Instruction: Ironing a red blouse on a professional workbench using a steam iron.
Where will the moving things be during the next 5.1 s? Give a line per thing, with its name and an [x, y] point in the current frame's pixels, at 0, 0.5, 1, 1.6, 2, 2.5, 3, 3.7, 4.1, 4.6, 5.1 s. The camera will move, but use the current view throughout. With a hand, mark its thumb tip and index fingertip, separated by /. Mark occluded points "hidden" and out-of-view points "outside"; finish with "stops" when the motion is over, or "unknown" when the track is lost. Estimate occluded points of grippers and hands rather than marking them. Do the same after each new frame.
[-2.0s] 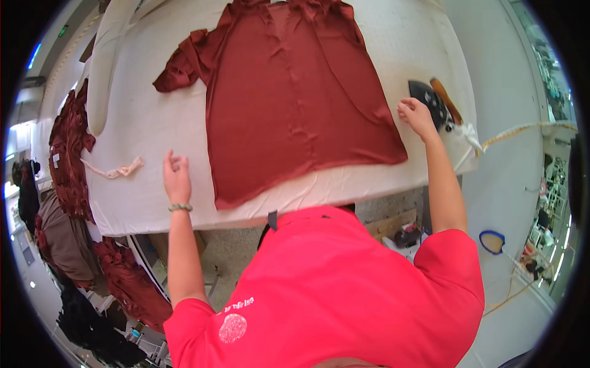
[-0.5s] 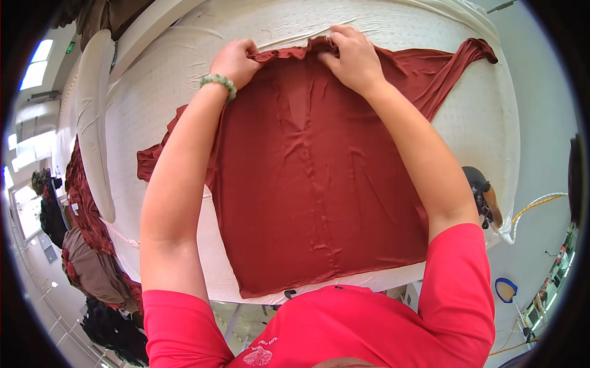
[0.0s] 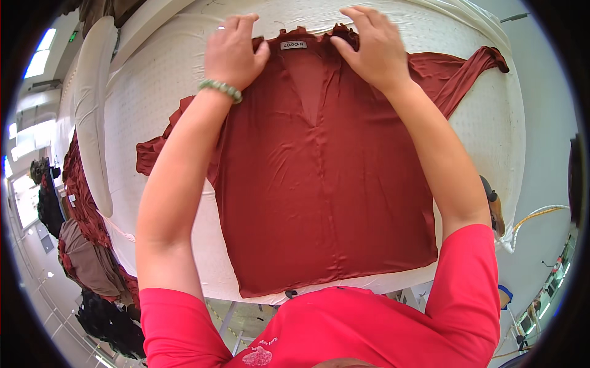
dark red satin blouse: [321, 156] [321, 163] [332, 166] [328, 208] [326, 219] [339, 201] [326, 207] [330, 212] [324, 230] stops
left hand: [258, 32]/[253, 14] [292, 54]/[287, 47] [313, 101]/[324, 83] [317, 268]/[319, 258] [328, 279]/[331, 273] [332, 268]/[331, 268] [331, 272]/[332, 272] [311, 258]/[314, 249] [310, 92]/[318, 94] [312, 122]/[314, 119] [313, 119]/[312, 117]
right hand: [344, 29]/[348, 20] [318, 51]/[314, 41] [313, 248]/[309, 215] [342, 289]/[341, 282] [347, 278]/[347, 273] [348, 271]/[348, 270] [426, 240]/[432, 233] [403, 272]/[407, 263] [350, 284]/[348, 273] [341, 281]/[337, 273] [337, 275]/[332, 279]

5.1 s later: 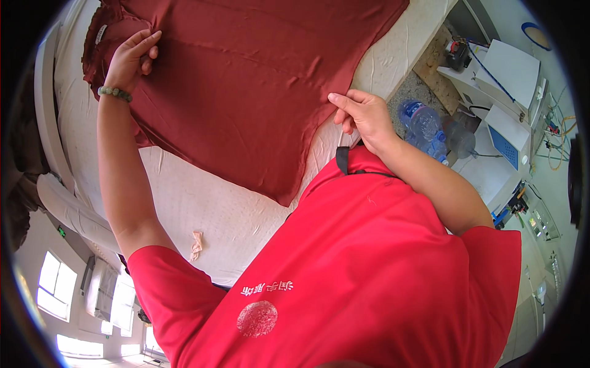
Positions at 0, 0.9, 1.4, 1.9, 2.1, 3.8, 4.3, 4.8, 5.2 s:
dark red satin blouse: [240, 66] [239, 65] [205, 51] [198, 50] [189, 40] [183, 41] [185, 42] [208, 41] [214, 41]
left hand: [154, 34]/[155, 34] [171, 53]/[142, 53] [157, 101]/[135, 99] [135, 45]/[123, 37] [116, 34]/[109, 31] [112, 43]/[109, 39] [113, 48]/[120, 25] [115, 46]/[120, 25] [111, 42]/[116, 25]
right hand: [333, 95]/[336, 106] [342, 107]/[352, 112] [205, 1]/outside [183, 48]/[149, 32] [219, 86]/[178, 67] [219, 86]/[180, 69] [220, 86]/[180, 69] [344, 98]/[305, 91] unknown

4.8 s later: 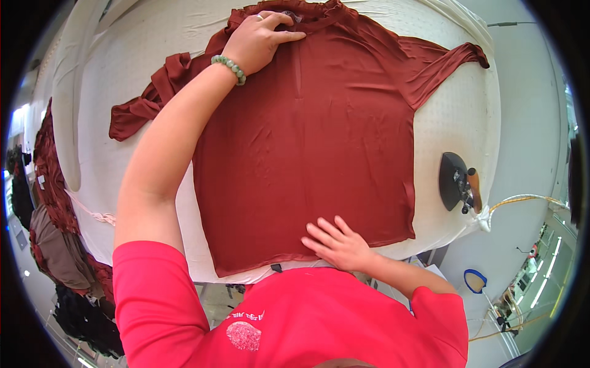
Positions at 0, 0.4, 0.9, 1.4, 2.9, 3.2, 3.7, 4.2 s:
dark red satin blouse: [302, 133] [305, 134] [313, 134] [301, 142] [308, 160] [303, 157] [298, 152] [297, 158]
black steam iron with wooden handle: [458, 183] [458, 183] [439, 153] [311, 72] [323, 266] [424, 222] [453, 211] [447, 192]
left hand: [276, 35]/[303, 35] [281, 29]/[301, 30] [286, 30]/[301, 29] [288, 27]/[303, 26] [215, 258]/[211, 258] [221, 263]/[218, 263] [303, 251]/[294, 241] [247, 225]/[236, 216]
right hand: [320, 255]/[308, 234] [455, 181]/[481, 169] [455, 149]/[455, 161] [310, 57]/[336, 70] [329, 284]/[334, 266] [429, 223]/[439, 215] [445, 221]/[459, 213] [453, 195]/[467, 180]

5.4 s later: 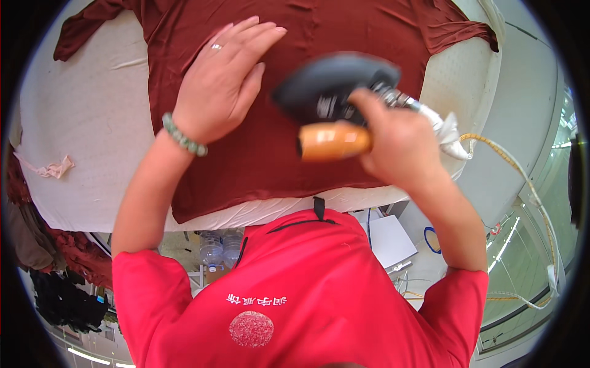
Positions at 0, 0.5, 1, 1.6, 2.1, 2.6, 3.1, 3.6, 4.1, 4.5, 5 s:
dark red satin blouse: [281, 74] [281, 74] [281, 74] [285, 75] [288, 57] [282, 58] [291, 70] [289, 92] [285, 96] [285, 98] [288, 112]
black steam iron with wooden handle: [336, 103] [324, 15] [382, 129] [440, 142] [440, 142] [440, 142] [437, 140] [419, 156] [366, 169] [328, 174] [342, 171]
left hand: [238, 61]/[268, 31] [153, 56]/[162, 25] [204, 159]/[206, 140] [286, 190]/[284, 184] [285, 162]/[280, 170] [283, 158]/[280, 169] [284, 180]/[276, 172] [282, 181]/[275, 174] [288, 171]/[287, 174] [276, 177]/[272, 179] [165, 197]/[161, 192]
right hand: [368, 127]/[364, 90] [355, 22]/[365, 8] [388, 152]/[402, 131] [421, 162]/[423, 157] [395, 155]/[394, 155] [394, 149]/[394, 149] [452, 153]/[463, 150] [433, 171]/[440, 156] [378, 184]/[387, 166] [340, 190]/[348, 175] [351, 187]/[362, 165]

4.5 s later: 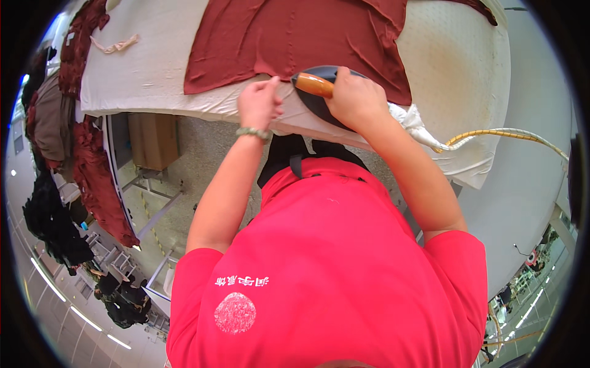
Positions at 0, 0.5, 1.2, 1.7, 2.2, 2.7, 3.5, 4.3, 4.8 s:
dark red satin blouse: [297, 28] [292, 24] [277, 28] [271, 30] [268, 32] [274, 22] [300, 28] [299, 31] [296, 28]
black steam iron with wooden handle: [327, 94] [343, 98] [218, 88] [269, 94] [324, 111] [278, 87] [452, 104] [453, 95] [353, 68]
left hand: [275, 80]/[273, 89] [184, 73]/[183, 77] [188, 82]/[187, 81] [189, 81]/[185, 82] [189, 81]/[184, 83] [179, 83]/[177, 83] [281, 75]/[289, 88] [290, 82]/[284, 91] [261, 104]/[260, 105]
right hand: [331, 93]/[342, 83] [345, 97]/[357, 76] [189, 103]/[220, 85] [259, 97]/[275, 88] [312, 100]/[344, 95] [266, 93]/[289, 80] [456, 95]/[464, 102] [455, 86]/[463, 94] [357, 63]/[366, 42]

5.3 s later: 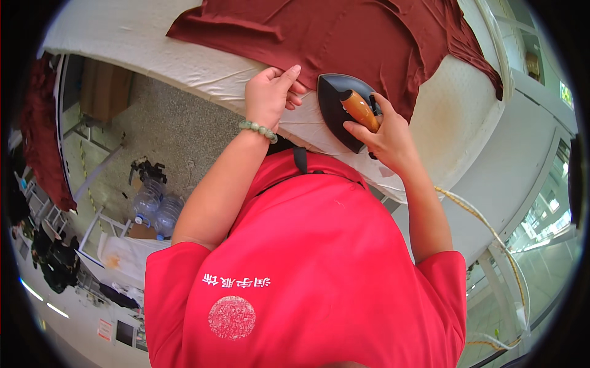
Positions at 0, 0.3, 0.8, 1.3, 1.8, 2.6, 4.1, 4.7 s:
dark red satin blouse: [336, 26] [335, 30] [336, 29] [334, 34] [336, 37] [335, 39] [325, 5] [314, 15]
black steam iron with wooden handle: [350, 110] [339, 111] [349, 112] [346, 108] [345, 108] [343, 108] [295, 71] [276, 77]
left hand: [297, 69]/[294, 76] [294, 73]/[290, 83] [308, 81]/[298, 92] [305, 81]/[295, 90] [300, 77]/[300, 82] [278, 75]/[279, 75] [168, 15]/[164, 18] [175, 26]/[171, 26]
right hand: [350, 122]/[374, 99] [333, 121]/[362, 104] [345, 120]/[376, 102] [343, 117]/[373, 98] [343, 115]/[370, 97] [341, 114]/[367, 95] [294, 80]/[328, 62] [270, 88]/[312, 75]

